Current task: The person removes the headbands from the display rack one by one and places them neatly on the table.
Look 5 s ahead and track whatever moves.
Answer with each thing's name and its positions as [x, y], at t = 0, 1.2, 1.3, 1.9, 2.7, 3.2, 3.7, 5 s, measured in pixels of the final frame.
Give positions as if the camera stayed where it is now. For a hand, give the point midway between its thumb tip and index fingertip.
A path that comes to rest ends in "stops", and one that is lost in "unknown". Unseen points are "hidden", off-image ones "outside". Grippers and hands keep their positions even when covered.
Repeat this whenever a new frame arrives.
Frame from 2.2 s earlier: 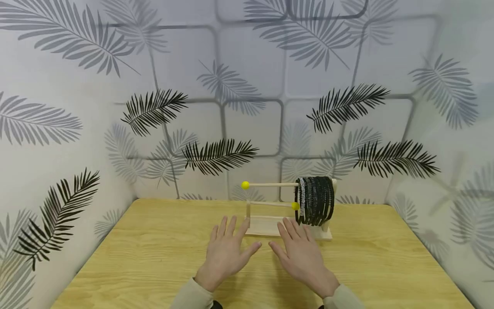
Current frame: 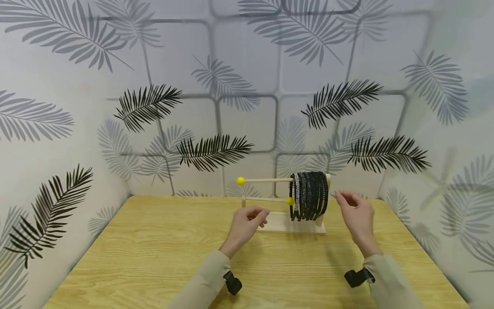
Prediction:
black headband with silver trim: [296, 193] [296, 193] [296, 193] [296, 193] [297, 194] [295, 194] [287, 194] [264, 195]
left hand: [269, 208] [285, 195] [286, 193] [292, 189] [297, 184] [296, 184] [288, 189] [263, 190]
right hand: [330, 190] [320, 218] stops

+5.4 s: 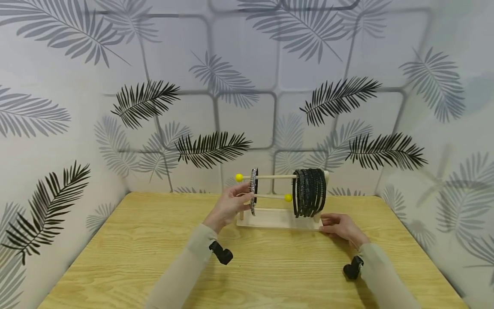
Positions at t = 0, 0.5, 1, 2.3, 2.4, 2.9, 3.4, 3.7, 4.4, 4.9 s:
black headband with silver trim: [254, 191] [245, 186] [239, 185] [212, 187] [210, 189] [203, 196] [195, 204] [189, 206] [177, 207] [163, 206]
left hand: [254, 186] [245, 183] [240, 180] [217, 192] [215, 193] [208, 199] [203, 207] [198, 208] [188, 210] [175, 209]

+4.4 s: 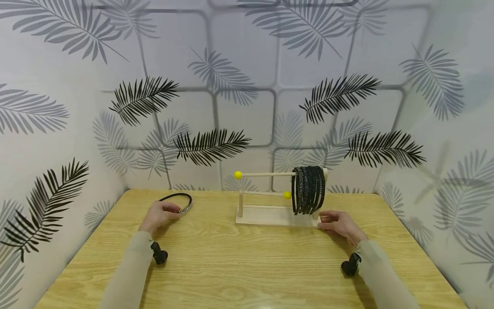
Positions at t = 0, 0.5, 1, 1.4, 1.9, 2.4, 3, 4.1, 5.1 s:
black headband with silver trim: [176, 204] [162, 203] [156, 202] [157, 202] [153, 202] [145, 202] stops
left hand: [187, 207] [174, 206] [167, 206] [171, 206] [165, 205] [159, 205] [160, 198] [186, 193] [219, 190]

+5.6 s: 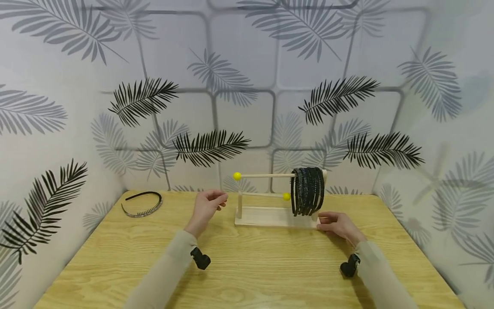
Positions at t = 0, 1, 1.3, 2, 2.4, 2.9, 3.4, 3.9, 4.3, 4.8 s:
dark toothed headband: [303, 188] [303, 188] [303, 188] [303, 188] [303, 188] [303, 188] [303, 188] [300, 188] [295, 188] [290, 188]
left hand: [230, 191] [251, 193] [256, 192] [270, 192] [275, 190] [286, 188] [296, 184] [297, 181] [297, 182] [290, 183]

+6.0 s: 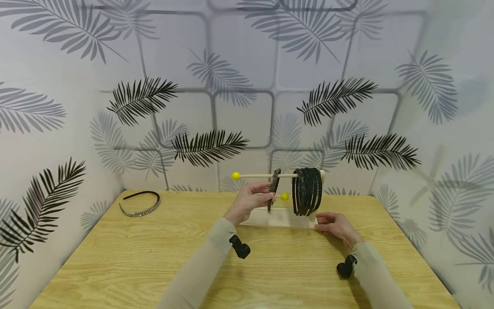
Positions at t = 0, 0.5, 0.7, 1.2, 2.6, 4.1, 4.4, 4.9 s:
dark toothed headband: [274, 189] [264, 191] [263, 190] [253, 190] [236, 186] [214, 195] [212, 197] [204, 202]
left hand: [272, 186] [261, 184] [259, 185] [253, 187] [236, 183] [220, 200] [217, 202] [209, 207]

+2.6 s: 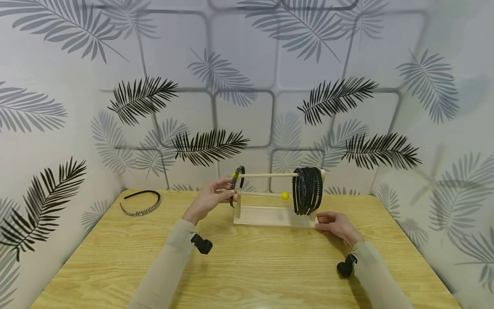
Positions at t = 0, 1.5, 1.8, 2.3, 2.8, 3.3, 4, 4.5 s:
dark toothed headband: [237, 185] [215, 195] [212, 196] [205, 202] [195, 203] [187, 202] [178, 202] [175, 201]
left hand: [236, 183] [220, 199] [217, 202] [210, 206] [202, 206] [196, 206] [188, 206] [184, 206]

